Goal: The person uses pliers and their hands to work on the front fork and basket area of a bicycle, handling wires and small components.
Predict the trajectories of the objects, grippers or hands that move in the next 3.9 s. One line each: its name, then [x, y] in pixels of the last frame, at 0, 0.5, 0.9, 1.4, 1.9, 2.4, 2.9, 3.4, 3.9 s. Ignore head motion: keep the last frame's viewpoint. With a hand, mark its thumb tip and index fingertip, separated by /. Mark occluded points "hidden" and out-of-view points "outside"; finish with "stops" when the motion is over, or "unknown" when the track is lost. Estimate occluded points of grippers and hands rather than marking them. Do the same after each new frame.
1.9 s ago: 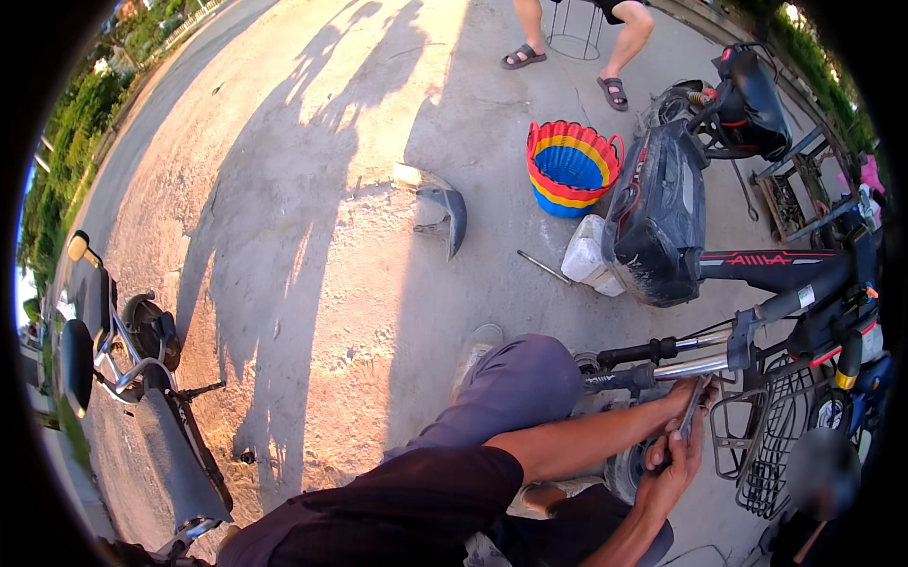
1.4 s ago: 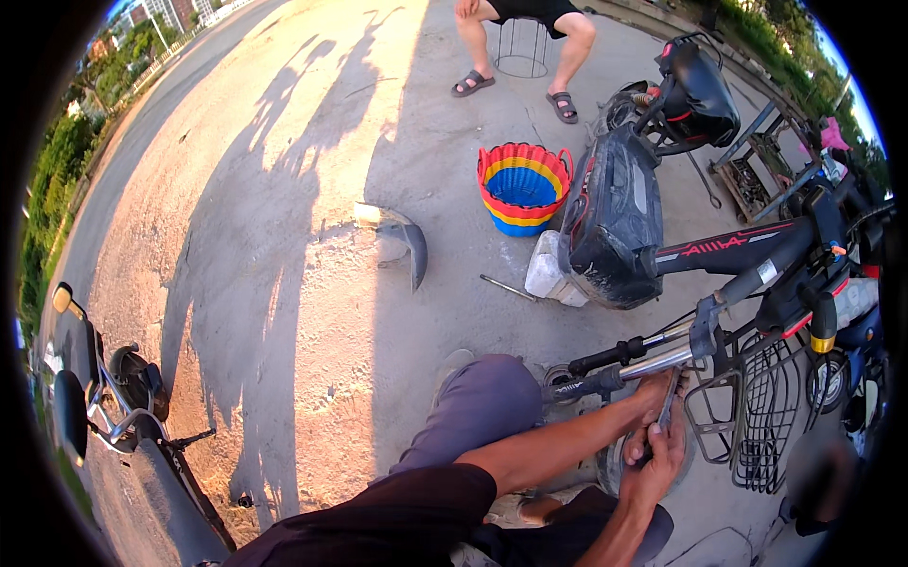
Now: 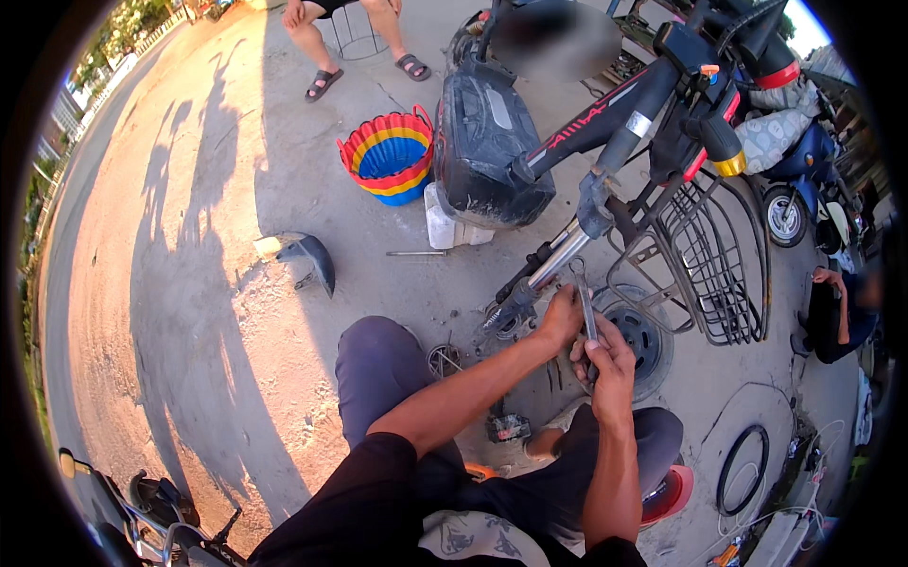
L-shaped hex key: [580, 288] [548, 366] [584, 337] [580, 286] [567, 277] [578, 274] [583, 260] hidden hidden
left hand: [595, 293]/[588, 307] [545, 360]/[533, 351] [583, 327]/[575, 330] [571, 275]/[559, 263] [573, 253]/[563, 213] [588, 254]/[581, 247] [590, 249]/[581, 246] stops
right hand: [592, 343]/[589, 316] [572, 408]/[569, 397] [567, 354]/[561, 338] [597, 311]/[589, 298] [556, 296]/[548, 288] [577, 280]/[566, 279] [581, 266]/[570, 264] [584, 272]/[571, 270] [594, 273]/[575, 269]

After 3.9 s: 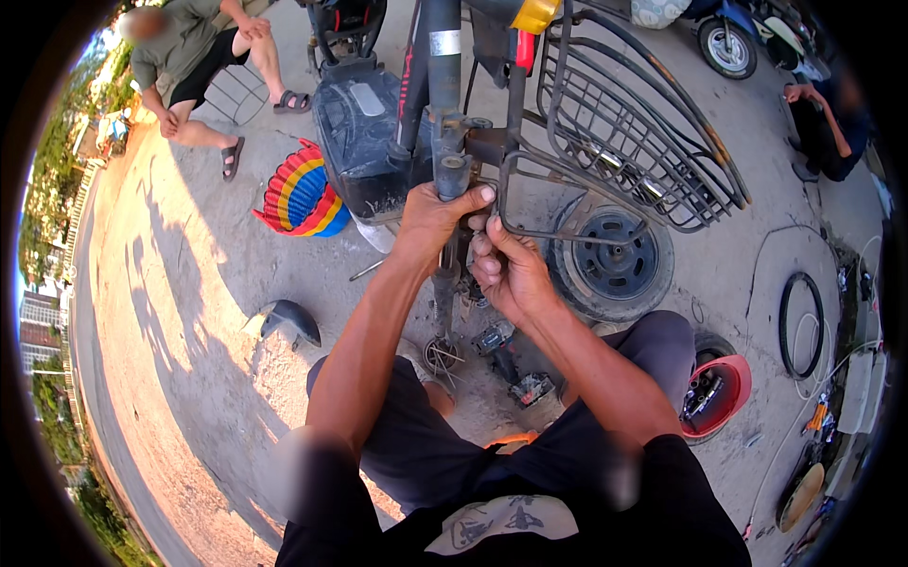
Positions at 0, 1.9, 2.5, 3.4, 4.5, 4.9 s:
left hand: [490, 192]/[481, 197] [480, 194]/[483, 175] [456, 199]/[432, 157] [499, 189]/[496, 170] [428, 158]/[469, 155] [425, 154]/[465, 155]
right hand: [497, 220]/[476, 226] [488, 209]/[481, 235] [475, 210]/[475, 241] [495, 201]/[498, 228] [395, 225]/[417, 219] [397, 216]/[421, 215]

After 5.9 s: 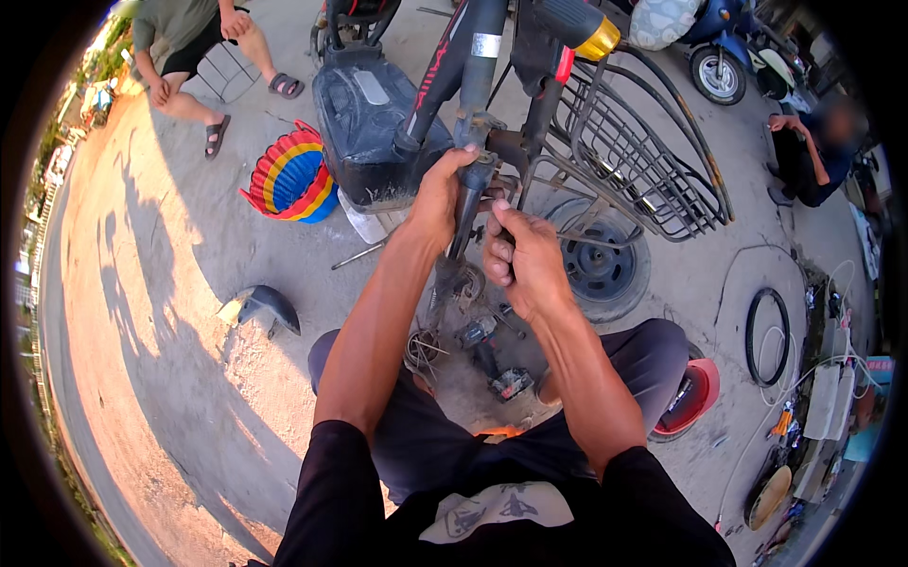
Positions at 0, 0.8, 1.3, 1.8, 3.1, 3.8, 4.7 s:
metal pliers: [523, 297] [523, 297] [518, 292] [510, 285] [494, 241] [530, 272] [729, 171]
short metal socket tube: [505, 241] [518, 304] stops
left hand: [470, 147]/[490, 155] [472, 140]/[491, 150] [463, 150]/[486, 166] [453, 157]/[459, 164] [493, 227]/[491, 217] [494, 226]/[489, 214] [410, 171]/[427, 170]
right hand: [501, 202]/[501, 230] [529, 290]/[525, 306] [519, 329]/[535, 305] [495, 305]/[499, 308] [488, 238]/[493, 233] [513, 299]/[526, 290] [635, 249]/[692, 236]

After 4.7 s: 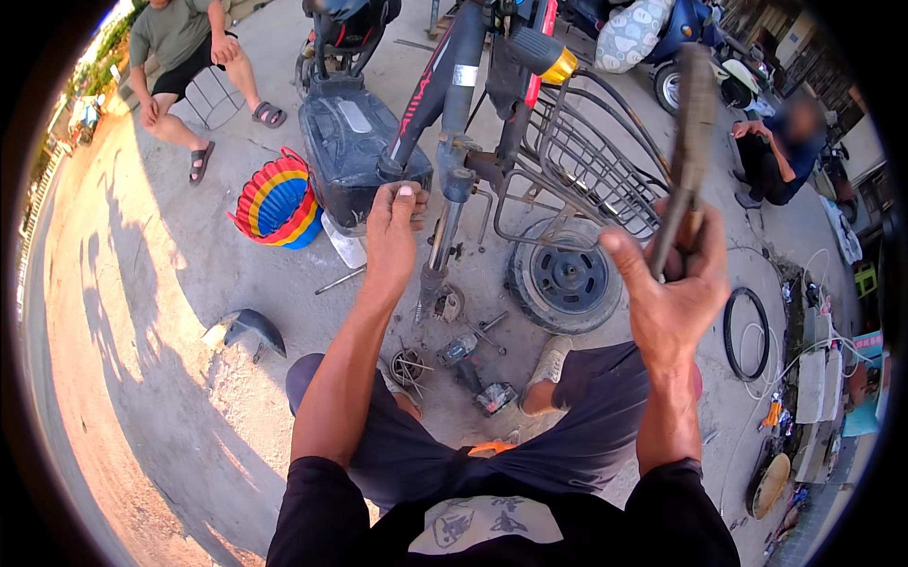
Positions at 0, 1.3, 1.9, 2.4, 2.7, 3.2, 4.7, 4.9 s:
metal pliers: [687, 163] [529, 366] [503, 324] hidden hidden hidden hidden hidden
L-shaped hex key: [487, 215] [487, 215] [487, 215] [500, 199] [498, 197] hidden hidden hidden
left hand: [408, 185]/[422, 186] [439, 184]/[443, 190] [477, 226]/[454, 206] [487, 213]/[465, 197] [485, 212]/[469, 202] [479, 209]/[466, 202] [462, 207]/[450, 215] [452, 211]/[438, 223]
right hand: [612, 237]/[661, 224] [499, 332]/[530, 322] [495, 349]/[512, 338] [479, 227]/[478, 221] [480, 226]/[479, 219] [481, 199]/[484, 191] [482, 197]/[481, 198] [498, 171]/[490, 172]

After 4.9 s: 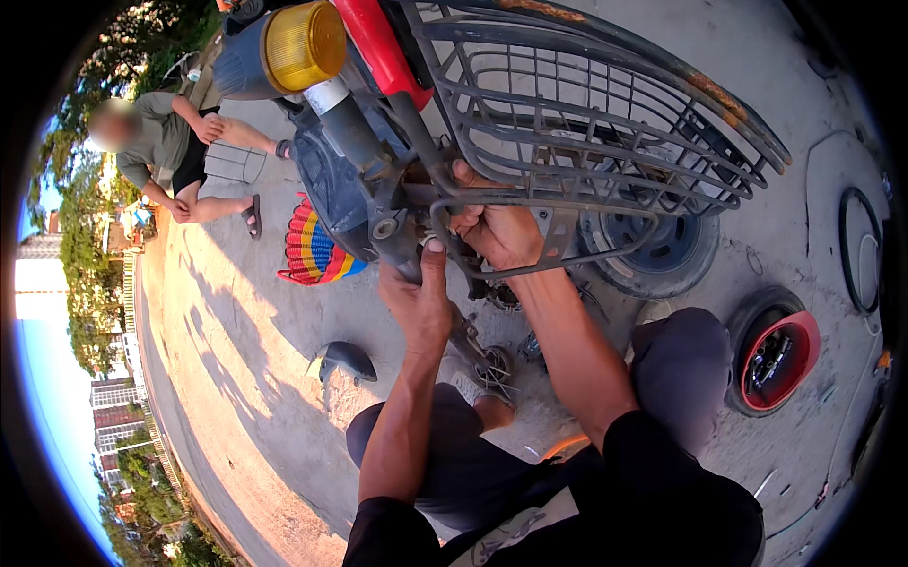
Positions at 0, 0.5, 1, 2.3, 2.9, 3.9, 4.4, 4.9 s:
L-shaped hex key: hidden hidden hidden hidden hidden [490, 223] [515, 293] [470, 257]
left hand: [429, 241]/[425, 256] [428, 245]/[422, 242] [431, 242]/[430, 251] [421, 249]/[418, 249] [430, 252]/[426, 249] [441, 240]/[427, 236] [435, 266]/[417, 257] [480, 236]/[500, 221]
right hand: [466, 165]/[458, 170] [460, 208]/[458, 223] [475, 194]/[468, 206] [460, 189]/[451, 195] [469, 187]/[452, 202] [497, 227]/[488, 243] [548, 283]/[546, 277] [524, 230]/[530, 226]

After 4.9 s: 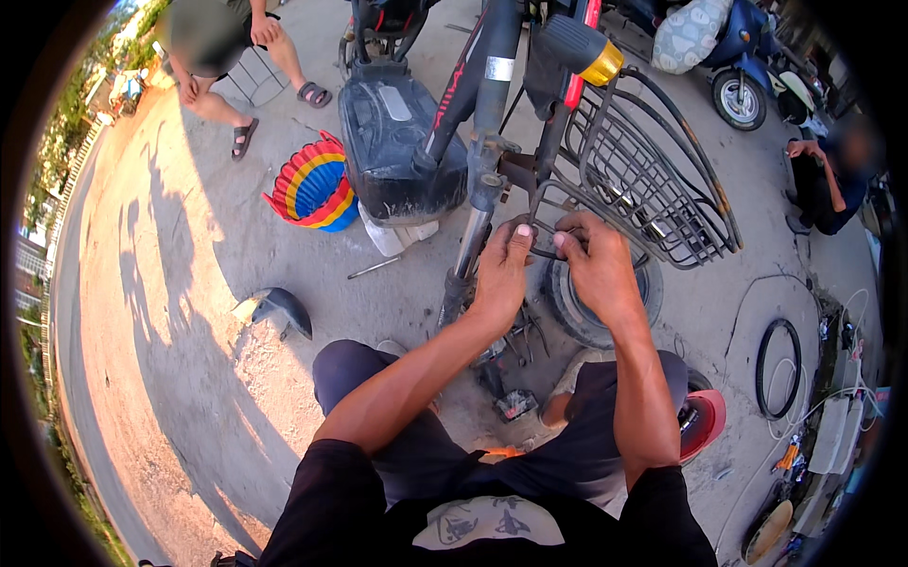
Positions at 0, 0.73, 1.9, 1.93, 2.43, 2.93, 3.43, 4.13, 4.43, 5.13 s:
L-shaped hex key: [545, 228] [545, 224] [547, 204] [548, 205] [529, 201] hidden hidden hidden hidden hidden
long dark metal tube: hidden hidden hidden hidden hidden hidden [663, 447] [718, 428] [704, 413] [583, 188]
left hand: [525, 227]/[534, 226] [516, 212]/[524, 213] [520, 199]/[528, 200] [520, 198]/[528, 199] [497, 190]/[508, 190] [475, 182]/[491, 180] [457, 176]/[477, 170] [474, 186]/[489, 183] [502, 191]/[511, 187] [533, 197]/[543, 194]
right hand: [565, 234]/[565, 235] [564, 232]/[567, 223] [563, 213]/[566, 208] [563, 212]/[566, 207] [550, 219]/[554, 201] [541, 344]/[553, 333] [662, 447]/[664, 443] [745, 429]/[735, 422] [698, 398]/[687, 375] [619, 209]/[617, 204]

